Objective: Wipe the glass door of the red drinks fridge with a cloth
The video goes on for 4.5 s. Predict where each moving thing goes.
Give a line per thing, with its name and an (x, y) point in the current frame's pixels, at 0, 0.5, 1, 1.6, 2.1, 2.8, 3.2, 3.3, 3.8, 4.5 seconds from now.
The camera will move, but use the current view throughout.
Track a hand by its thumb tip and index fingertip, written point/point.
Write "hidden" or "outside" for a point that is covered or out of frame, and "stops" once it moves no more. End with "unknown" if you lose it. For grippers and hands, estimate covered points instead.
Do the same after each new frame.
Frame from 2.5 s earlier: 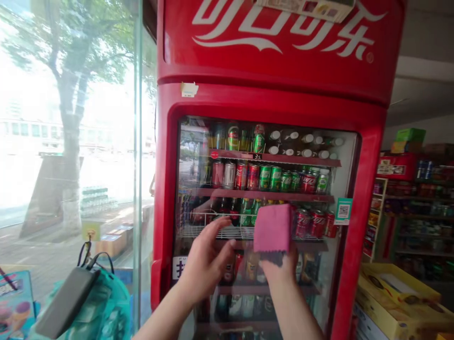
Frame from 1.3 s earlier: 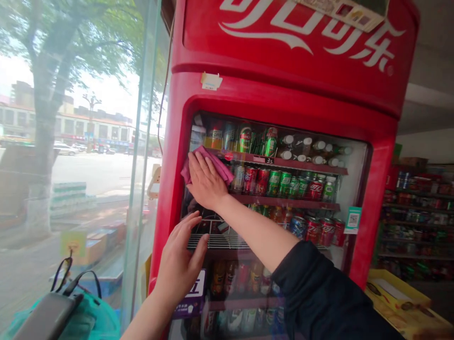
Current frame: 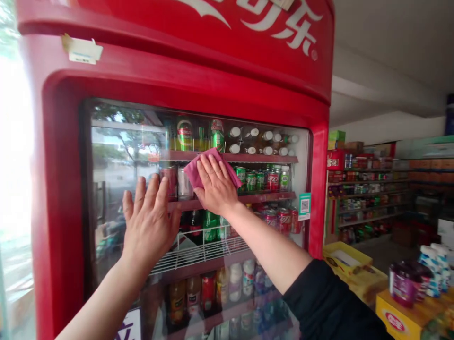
pink cleaning cloth: (212, 173) (215, 173) (260, 170) (274, 175) (288, 182) (286, 192) (269, 198) (261, 198) (211, 202) (213, 210)
left hand: (179, 205)/(166, 176) (192, 197)/(178, 169) (226, 203)/(218, 173) (255, 210)/(248, 184) (262, 211)/(254, 185) (247, 227)/(239, 200) (223, 228)/(210, 202) (213, 230)/(197, 203) (196, 234)/(179, 208) (148, 254)/(125, 224)
right hand: (194, 187)/(196, 162) (198, 187)/(196, 166) (245, 182)/(249, 160) (261, 189)/(263, 168) (272, 181)/(287, 167) (270, 200)/(282, 180) (252, 207)/(265, 186) (243, 207)/(257, 185) (193, 223)/(195, 196) (191, 220)/(207, 195)

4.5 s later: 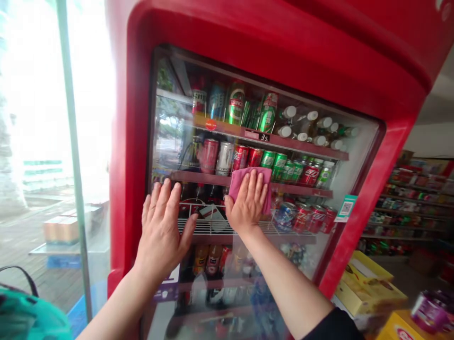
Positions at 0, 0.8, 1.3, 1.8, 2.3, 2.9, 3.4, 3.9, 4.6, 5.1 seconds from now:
pink cleaning cloth: (250, 190) (199, 162) (183, 169) (184, 195) (212, 155) (261, 175) (234, 179) (291, 176) (346, 170) (347, 161)
left hand: (193, 216)/(179, 184) (179, 229)/(162, 196) (147, 253)/(124, 219) (154, 255)/(140, 218) (160, 249)/(143, 212) (193, 236)/(181, 205) (217, 226)/(208, 194) (249, 227)/(244, 196) (264, 229)/(266, 200) (270, 194)/(269, 164)
right hand: (227, 194)/(247, 174) (178, 183)/(177, 156) (156, 185)/(159, 156) (163, 220)/(155, 195) (187, 168)/(197, 140) (240, 178)/(260, 157) (217, 198)/(220, 171) (271, 181)/(288, 163) (329, 161)/(349, 153) (330, 157)/(347, 143)

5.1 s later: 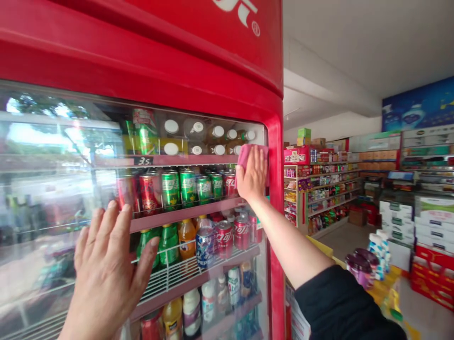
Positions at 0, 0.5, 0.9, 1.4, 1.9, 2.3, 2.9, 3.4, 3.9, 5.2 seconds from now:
pink cleaning cloth: (253, 166) (199, 152) (242, 158) (122, 165) (166, 161) (30, 195) outside outside outside (143, 247)
left hand: (152, 242)/(129, 205) (155, 229)/(133, 194) (119, 248)/(87, 213) (91, 255)/(56, 220) outside outside outside unknown
right hand: (237, 167)/(249, 149) (179, 169)/(182, 139) (231, 152)/(248, 138) (97, 192)/(94, 152) (138, 162)/(163, 135) (5, 239)/outside outside outside outside (112, 264)/(144, 225)

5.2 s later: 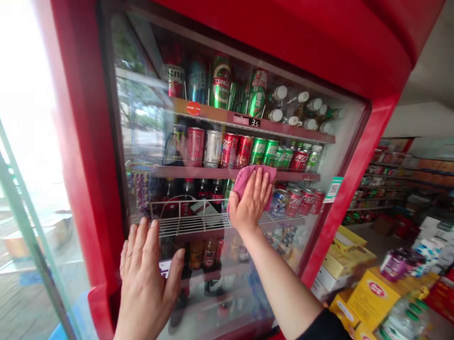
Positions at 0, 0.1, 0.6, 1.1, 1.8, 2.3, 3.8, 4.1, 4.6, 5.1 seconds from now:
pink cleaning cloth: (253, 187) (243, 191) (268, 196) (284, 203) (279, 210) (269, 212) (210, 215) (173, 221) (169, 117) (168, 195)
left hand: (179, 253)/(155, 222) (180, 252)/(157, 221) (218, 240)/(204, 210) unknown
right hand: (231, 193)/(254, 171) (219, 199)/(240, 177) (249, 208)/(263, 187) (268, 213)/(282, 194) (262, 219)/(275, 201) (254, 229)/(261, 209) (190, 233)/(193, 208) (154, 250)/(138, 231) (155, 154)/(129, 115) (159, 225)/(133, 205)

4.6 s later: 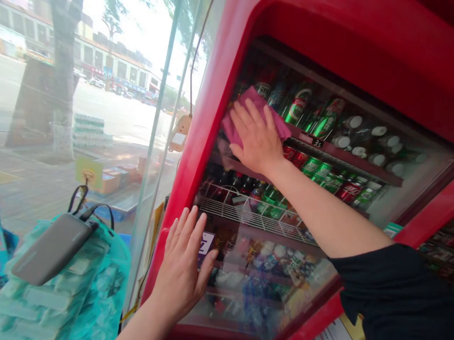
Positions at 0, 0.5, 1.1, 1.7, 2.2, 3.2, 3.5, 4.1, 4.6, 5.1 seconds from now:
pink cleaning cloth: (254, 121) (225, 180) (251, 115) (343, 139) (319, 146) (391, 181) (386, 198) (369, 191) (315, 173) (313, 177)
left hand: (208, 249)/(206, 217) (209, 236)/(205, 206) (220, 205)/(216, 172) (239, 195)/(237, 161) (275, 196)/(277, 163) (315, 215)/(326, 187) (315, 219)/(324, 189) (308, 216)/(318, 187) (273, 204)/(276, 175) (251, 207)/(250, 175)
right hand: (231, 146)/(228, 113) (211, 201)/(202, 179) (226, 127)/(234, 92) (319, 131)/(354, 112) (292, 156)/(309, 130) (362, 179)/(392, 164) (362, 186)/(397, 182) (338, 189)/(361, 174) (286, 169)/(313, 153) (286, 180)/(307, 159)

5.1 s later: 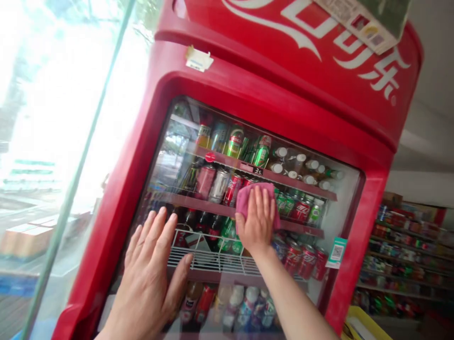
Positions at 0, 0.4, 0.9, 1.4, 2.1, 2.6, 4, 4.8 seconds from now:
pink cleaning cloth: (258, 205) (238, 201) (200, 182) (174, 212) (235, 232) (254, 236) (218, 260) (212, 263)
left hand: (185, 253)/(176, 216) (164, 256)/(155, 218) (153, 257)/(145, 217) (153, 264)/(145, 222) (180, 262)/(174, 224) (222, 262)/(219, 227) (192, 297)/(186, 259) (158, 309)/(153, 268)
right hand: (234, 210)/(249, 188) (217, 200)/(239, 181) (174, 187)/(189, 163) (145, 231)/(150, 203) (215, 235)/(232, 215) (233, 248)/(241, 225) (196, 279)/(199, 254) (188, 276)/(201, 249)

